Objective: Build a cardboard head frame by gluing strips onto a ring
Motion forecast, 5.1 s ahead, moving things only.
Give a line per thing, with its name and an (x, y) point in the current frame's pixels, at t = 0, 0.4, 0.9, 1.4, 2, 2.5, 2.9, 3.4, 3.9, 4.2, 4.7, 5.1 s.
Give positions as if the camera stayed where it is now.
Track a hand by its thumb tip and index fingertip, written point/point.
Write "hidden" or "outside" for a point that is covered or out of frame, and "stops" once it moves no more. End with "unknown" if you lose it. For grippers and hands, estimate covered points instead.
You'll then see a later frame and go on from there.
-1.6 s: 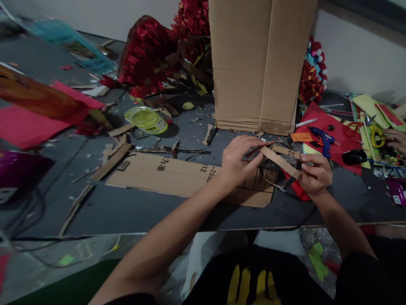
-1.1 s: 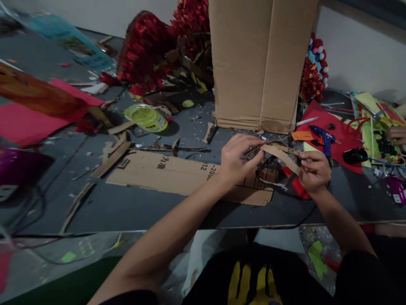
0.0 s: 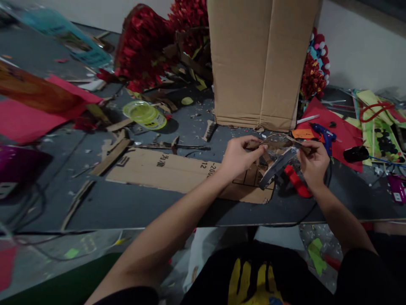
cardboard ring frame with curved strips: (279, 157) (279, 157) (290, 151) (279, 157) (272, 147) (273, 145) (276, 143) (279, 145) (278, 139) (282, 133) (279, 145) (277, 148)
left hand: (267, 146)/(263, 147) (265, 146)/(266, 143) (261, 138)/(257, 144) (287, 172)/(283, 166) (277, 172)/(269, 163) (275, 174)/(275, 160) (258, 147)/(261, 141) (263, 156)/(258, 156) (256, 138)/(258, 136) (260, 139)/(257, 127) (273, 163)/(280, 156) (273, 161)/(277, 154)
right hand: (297, 148)/(302, 146) (298, 155)/(300, 158) (306, 168)/(299, 178) (290, 177)/(287, 186) (286, 173)/(289, 168) (276, 174)/(278, 170) (279, 167)/(276, 167) (282, 164)/(279, 166) (282, 167)/(285, 164) (287, 156)/(291, 153) (285, 158)/(283, 152) (285, 157)/(281, 156)

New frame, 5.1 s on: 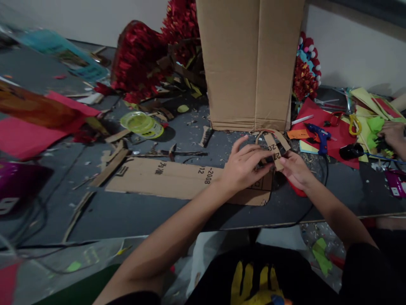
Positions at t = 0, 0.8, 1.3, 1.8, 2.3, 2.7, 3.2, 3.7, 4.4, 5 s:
blue hot glue gun: (320, 136) (325, 132) (337, 148) (316, 153) (315, 153) (315, 153) (332, 132) (320, 131) (316, 134) (316, 134)
left hand: (268, 163)/(272, 156) (266, 154)/(265, 141) (267, 154)/(266, 138) (267, 155)/(267, 139) (267, 154)/(267, 139) (267, 155)/(269, 141) (266, 154)/(267, 141) (267, 156)/(268, 145) (266, 155)/(268, 148) (267, 157)/(268, 153)
right hand: (279, 159)/(277, 158) (322, 140)/(329, 137) (322, 159)/(334, 162) (312, 163)/(317, 167) (310, 164)/(315, 164) (313, 167)/(317, 164) (323, 133)/(327, 138) (317, 134)/(322, 142) (280, 156)/(275, 158) (277, 161)/(278, 152)

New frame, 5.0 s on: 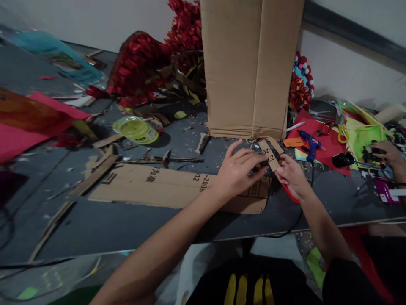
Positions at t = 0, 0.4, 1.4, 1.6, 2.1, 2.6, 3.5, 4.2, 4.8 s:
cardboard ring frame with curved strips: (268, 157) (268, 154) (271, 149) (263, 149) (248, 159) (239, 170) (242, 176) (245, 178) (248, 179)
left hand: (264, 165)/(266, 160) (264, 165)/(268, 159) (245, 138)/(247, 141) (246, 139)/(247, 144) (235, 130)/(245, 149) (241, 162)/(230, 166) (234, 163)/(227, 161) (233, 167)/(225, 162) (240, 166)/(227, 166)
right hand: (274, 169)/(275, 160) (272, 174)/(275, 162) (265, 180)/(266, 170) (266, 178)/(262, 171) (271, 177)/(260, 171) (266, 183)/(258, 174) (263, 194)/(253, 186) (259, 194)/(252, 186) (260, 197)/(252, 187)

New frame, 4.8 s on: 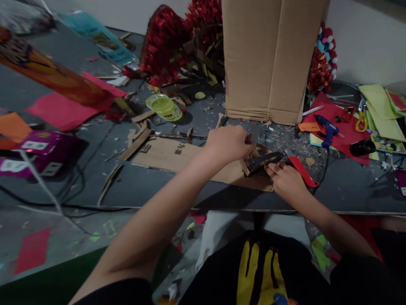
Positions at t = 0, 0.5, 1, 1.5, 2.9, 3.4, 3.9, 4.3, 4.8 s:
left hand: (255, 146)/(243, 145) (244, 133)/(243, 145) (249, 143)/(250, 141) (249, 144)/(252, 141) (249, 145)/(251, 142) (246, 143)/(249, 142) (265, 194)/(264, 191) (262, 193)/(261, 186) (262, 192)/(261, 185)
right hand: (272, 178)/(265, 169) (271, 175)/(266, 171) (272, 170)/(269, 172) (275, 168)/(269, 166) (279, 170)/(262, 150) (275, 170)/(265, 166) (274, 170)/(266, 162) (278, 171)/(268, 163) (280, 171)/(268, 164)

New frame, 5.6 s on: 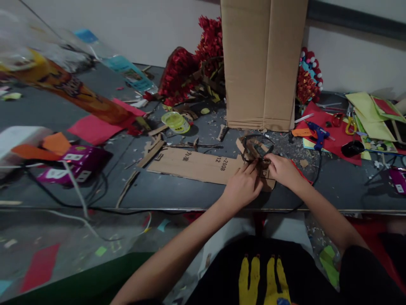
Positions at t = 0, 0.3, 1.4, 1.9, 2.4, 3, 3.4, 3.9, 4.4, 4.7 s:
cardboard ring frame with curved strips: (255, 151) (262, 136) stops
left hand: (259, 178)/(259, 171) (261, 162)/(260, 161) (259, 158)/(260, 153) (261, 159)/(260, 155) (261, 159)/(259, 156) (260, 159)/(260, 155) (261, 159)/(259, 156) (260, 158)/(259, 157) (260, 153)/(259, 153) (259, 153)/(257, 154)
right hand: (272, 163)/(263, 159) (274, 150)/(266, 145) (274, 147)/(267, 140) stops

